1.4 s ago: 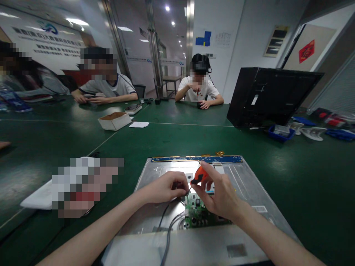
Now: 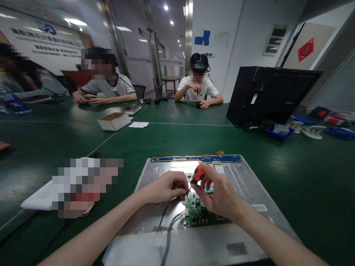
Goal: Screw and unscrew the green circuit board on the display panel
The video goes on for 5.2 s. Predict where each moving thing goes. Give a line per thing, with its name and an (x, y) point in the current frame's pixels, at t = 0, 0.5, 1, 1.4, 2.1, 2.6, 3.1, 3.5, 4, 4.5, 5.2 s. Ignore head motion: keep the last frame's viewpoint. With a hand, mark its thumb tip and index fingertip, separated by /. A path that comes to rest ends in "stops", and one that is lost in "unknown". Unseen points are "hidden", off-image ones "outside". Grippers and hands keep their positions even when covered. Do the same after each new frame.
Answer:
red and black screwdriver: (197, 176) (195, 174) (196, 175) (197, 177) (198, 177) (193, 172) (194, 174) (196, 169) (196, 169) (194, 169) (195, 174)
right hand: (197, 186)/(199, 165) (198, 186)/(196, 164) (197, 188)/(197, 165) (197, 187)/(198, 164) (196, 188)/(197, 168) (195, 176)/(192, 167) (189, 179)/(188, 171) (186, 172)/(192, 167) (184, 170)/(194, 168) (187, 175)/(188, 169) (185, 177)/(188, 174)

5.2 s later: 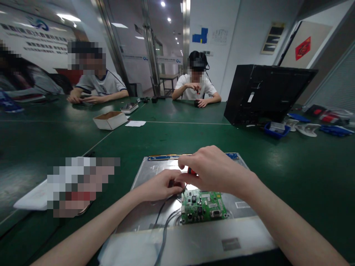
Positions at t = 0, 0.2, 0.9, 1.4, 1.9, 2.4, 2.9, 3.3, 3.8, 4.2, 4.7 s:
red and black screwdriver: (190, 172) (190, 175) (191, 174) (193, 170) (183, 178) (188, 170) stops
right hand: (180, 175)/(183, 171) (187, 182)/(185, 178) (184, 179)/(182, 173) (185, 172)/(183, 167) (187, 182)/(179, 178) (181, 175)/(182, 170) (186, 177)/(178, 169) (179, 175)/(181, 169) (186, 178)/(178, 172) (175, 179)/(185, 172) (175, 175)/(183, 171)

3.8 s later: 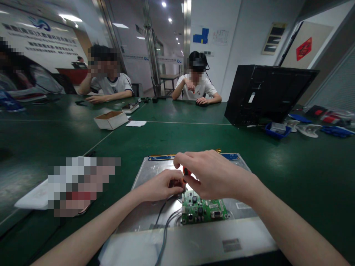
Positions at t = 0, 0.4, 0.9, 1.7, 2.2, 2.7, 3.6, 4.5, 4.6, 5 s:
right hand: (187, 179)/(179, 172) (176, 179)/(186, 173) (176, 176)/(184, 172) (179, 174)/(184, 171) (185, 176)/(182, 173) (178, 177)/(187, 178) (180, 174)/(188, 175) (179, 182)/(183, 178) (179, 180)/(186, 177) (184, 176)/(182, 173)

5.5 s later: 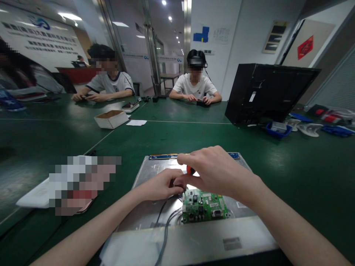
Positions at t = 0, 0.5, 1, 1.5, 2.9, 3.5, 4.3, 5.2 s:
right hand: (181, 176)/(184, 170) (185, 174)/(180, 169) (180, 178)/(184, 173) (185, 176)/(181, 172) (185, 175)/(185, 173) (185, 173)/(185, 171) (190, 175)/(185, 170) (184, 171)/(189, 168)

